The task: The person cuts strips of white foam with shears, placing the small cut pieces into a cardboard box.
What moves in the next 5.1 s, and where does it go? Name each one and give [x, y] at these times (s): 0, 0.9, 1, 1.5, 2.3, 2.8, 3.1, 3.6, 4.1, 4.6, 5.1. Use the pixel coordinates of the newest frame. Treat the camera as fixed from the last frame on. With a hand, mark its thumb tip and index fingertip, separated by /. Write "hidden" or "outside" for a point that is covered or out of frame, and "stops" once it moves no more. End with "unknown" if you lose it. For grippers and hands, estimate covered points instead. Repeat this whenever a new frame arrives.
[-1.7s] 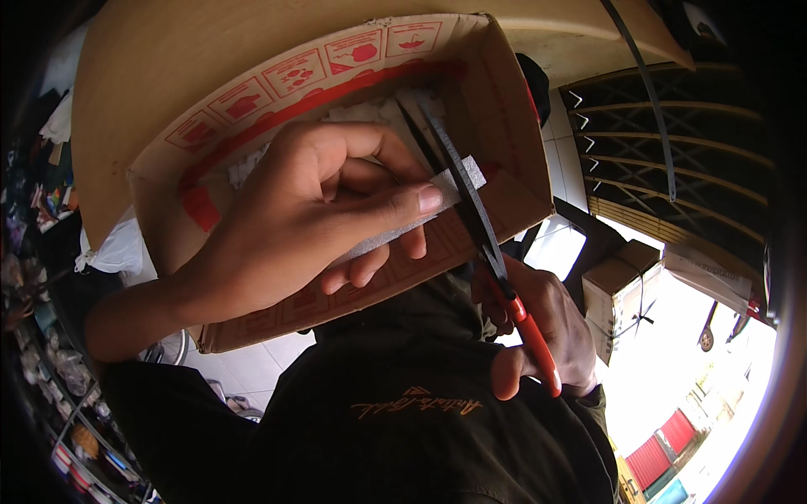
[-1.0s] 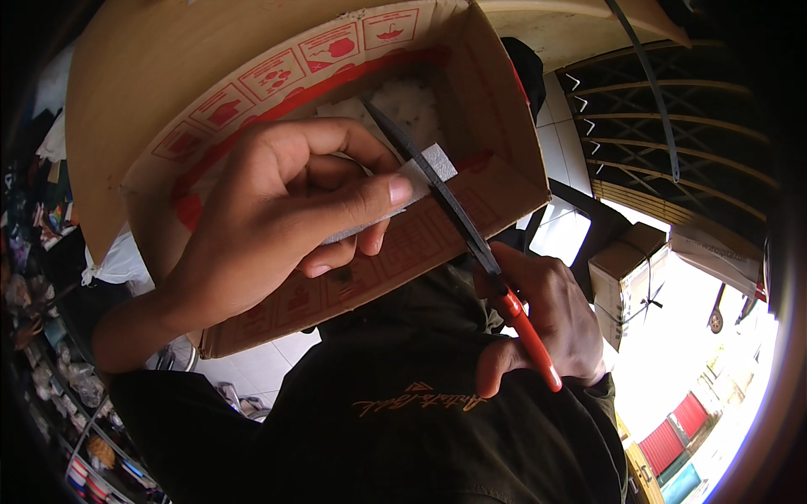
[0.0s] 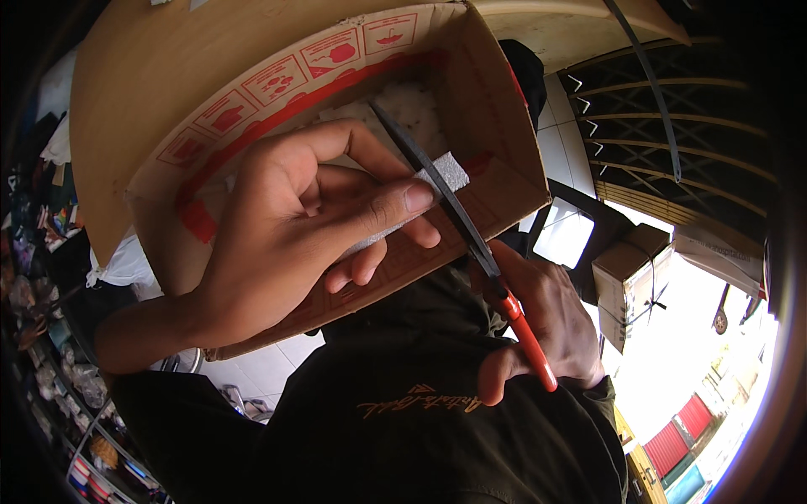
short white foam strip: [410, 202] [386, 171] [402, 181] [412, 196] [411, 180] [423, 191] [405, 208] [401, 166] [435, 188] [442, 184] [429, 205]
left hand: [414, 189]/[408, 188] [386, 167]/[380, 149] [400, 175]/[390, 165] [413, 191]/[405, 188] [398, 170]/[397, 158] [414, 185]/[408, 174] [409, 183]/[406, 170] [381, 163]/[384, 143] [410, 188]/[410, 161] [405, 186]/[415, 168] [410, 188]/[413, 180]
right hand: [468, 407]/[489, 283] [482, 408]/[486, 278] [477, 406]/[485, 275] [461, 367]/[500, 292] [473, 406]/[487, 274] [461, 386]/[493, 283] [456, 342]/[498, 296] [479, 413]/[487, 280] [460, 394]/[486, 275] [460, 393]/[485, 276] [453, 349]/[493, 289]

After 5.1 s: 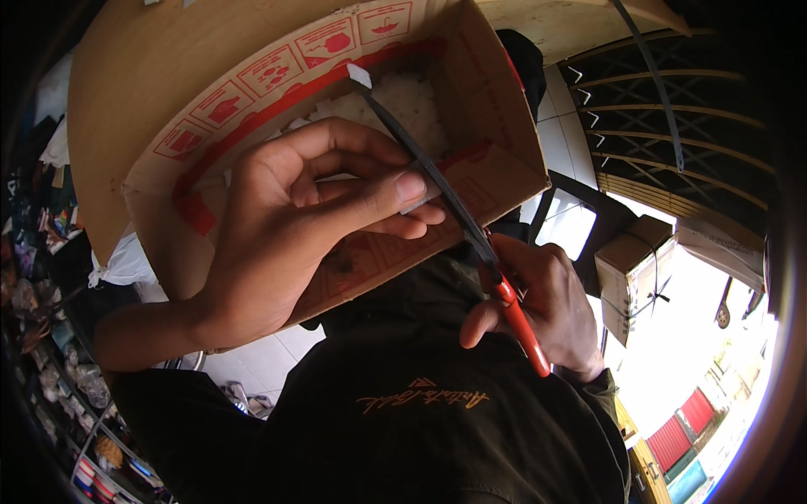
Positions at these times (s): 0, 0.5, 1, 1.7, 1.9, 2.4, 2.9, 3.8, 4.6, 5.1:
red-handled shears: [487, 255] [488, 255] [486, 255] [487, 251] [487, 252] [488, 252] [486, 252] [497, 241] stops
short white foam strip: [424, 193] [408, 161] [432, 174] [407, 158] [417, 161] [433, 155] [427, 158] hidden hidden hidden
left hand: [403, 175]/[407, 167] [373, 168]/[379, 144] [404, 176]/[409, 163] [376, 165]/[370, 141] [389, 167]/[385, 146] [395, 161]/[398, 158] [403, 163]/[408, 162] [155, 16]/[152, 8] outside outside
right hand: [451, 342]/[493, 281] [462, 392]/[481, 263] [456, 385]/[483, 261] [470, 397]/[482, 270] [464, 395]/[481, 267] [454, 382]/[480, 257] [453, 342]/[491, 281] [530, 352]/[485, 268] [490, 324]/[483, 259] [484, 324]/[485, 266]

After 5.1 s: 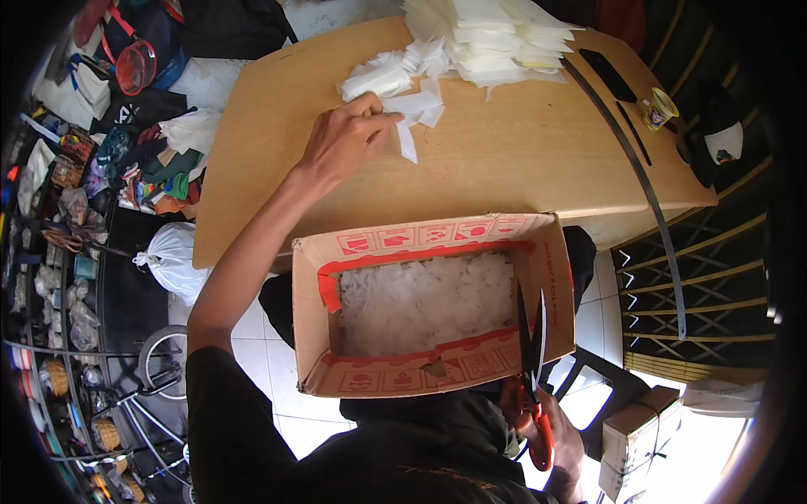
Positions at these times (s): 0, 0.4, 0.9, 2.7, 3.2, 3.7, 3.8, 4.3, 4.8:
red-handled shears: [533, 381] [529, 383] [519, 393] stops
wide white foam strip: [405, 134] [382, 144] [503, 250] [505, 285] [511, 288] [512, 315] [509, 314] [514, 329] [512, 335]
left hand: [384, 127]/[398, 117] [376, 131]/[374, 129] [494, 254]/[487, 237] [496, 313]/[493, 301] [492, 305]/[492, 303] [505, 341]/[497, 335] [505, 340]/[499, 333] [501, 336]/[499, 333] [505, 343]/[494, 337]
right hand: [514, 426]/[517, 402] [507, 421]/[507, 393] [478, 462]/[507, 403] [480, 443]/[510, 418] [510, 478]/[509, 409] [479, 464]/[505, 405] [477, 453]/[504, 404] [486, 480]/[508, 405] [475, 448]/[509, 412]

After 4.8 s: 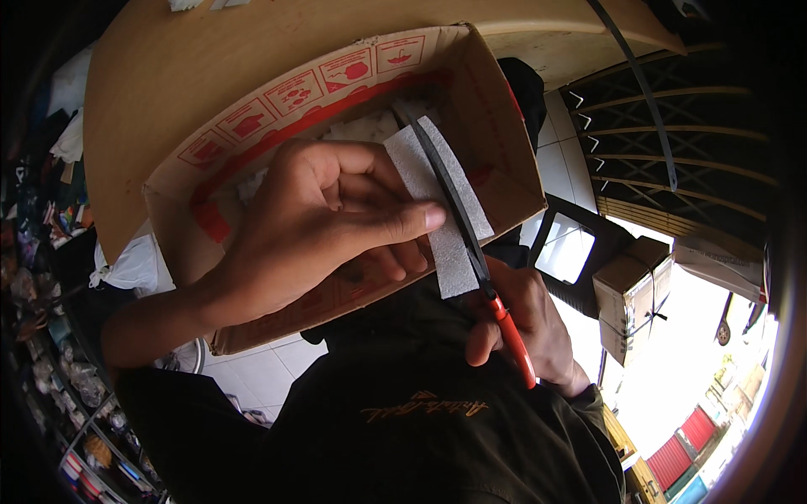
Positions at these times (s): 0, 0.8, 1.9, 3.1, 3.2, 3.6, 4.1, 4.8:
wide white foam strip: [441, 204] [447, 233] [461, 252] outside [136, 2] [391, 109] [411, 213] [407, 219]
left hand: [435, 218]/[421, 209] [411, 192]/[412, 189] [445, 212]/[468, 194] outside [139, 3]/outside [297, 100]/[314, 96] [356, 232]/[354, 212] [385, 236]/[378, 233]
right hand: [443, 362]/[478, 299] [460, 405]/[478, 295] [466, 362]/[483, 306] [483, 359]/[472, 269] [481, 363]/[469, 277] [464, 378]/[468, 289] [457, 376]/[469, 292] [450, 372]/[470, 295]

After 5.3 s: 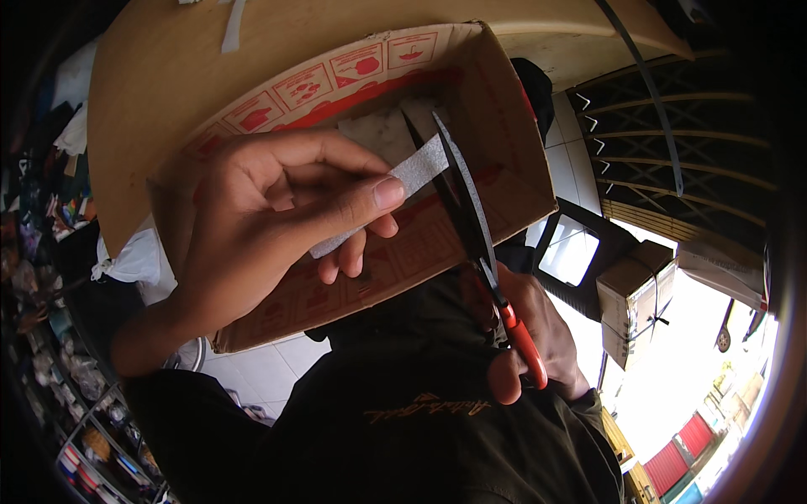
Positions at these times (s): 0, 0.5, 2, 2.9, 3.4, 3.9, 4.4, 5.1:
wide white foam strip: [397, 184] [419, 218] [431, 214] [432, 214] [417, 225] [421, 184] [425, 215] [406, 182]
left hand: [390, 192]/[380, 195] [416, 244]/[406, 228] [406, 240]/[397, 240] [414, 226]/[406, 230] [400, 233]/[392, 239] [396, 197]/[390, 200] [413, 232]/[403, 232] [386, 196]/[384, 191]
right hand: [508, 407]/[482, 301] [455, 378]/[474, 287] [459, 396]/[475, 291] [462, 402]/[475, 287] [452, 372]/[488, 303] [481, 406]/[480, 298] [451, 374]/[473, 284] [465, 402]/[479, 299]

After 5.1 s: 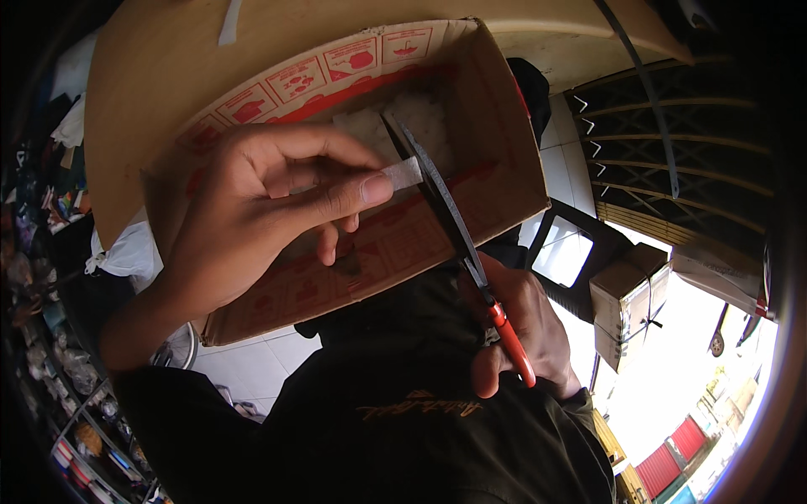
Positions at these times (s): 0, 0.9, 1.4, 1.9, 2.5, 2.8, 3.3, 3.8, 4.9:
red-handled shears: [475, 270] [473, 271] [470, 273] [473, 270] [472, 270] [482, 267] [489, 261] [486, 262] [493, 269]
wide white foam strip: [400, 175] [411, 199] [381, 207] [435, 177] [426, 210] [386, 208] hidden hidden hidden
narrow white foam strip: [230, 21] [230, 21] [230, 21] [230, 21] [230, 21] [230, 21] [230, 21] [145, 8] [419, 228]
left hand: [378, 187]/[377, 183] [388, 207]/[375, 195] [347, 208]/[341, 198] [397, 185]/[388, 181] [406, 210]/[392, 200] [338, 158]/[343, 147] [247, 19]/[236, 14] [196, 26]/[188, 30] [387, 229]/[355, 247]
right hand: [455, 399]/[471, 296] [441, 349]/[463, 283] [442, 359]/[469, 294] [450, 404]/[464, 280] [443, 363]/[468, 294] [481, 383]/[477, 301] [475, 342]/[485, 292] [483, 346]/[488, 294] [512, 428]/[461, 289]

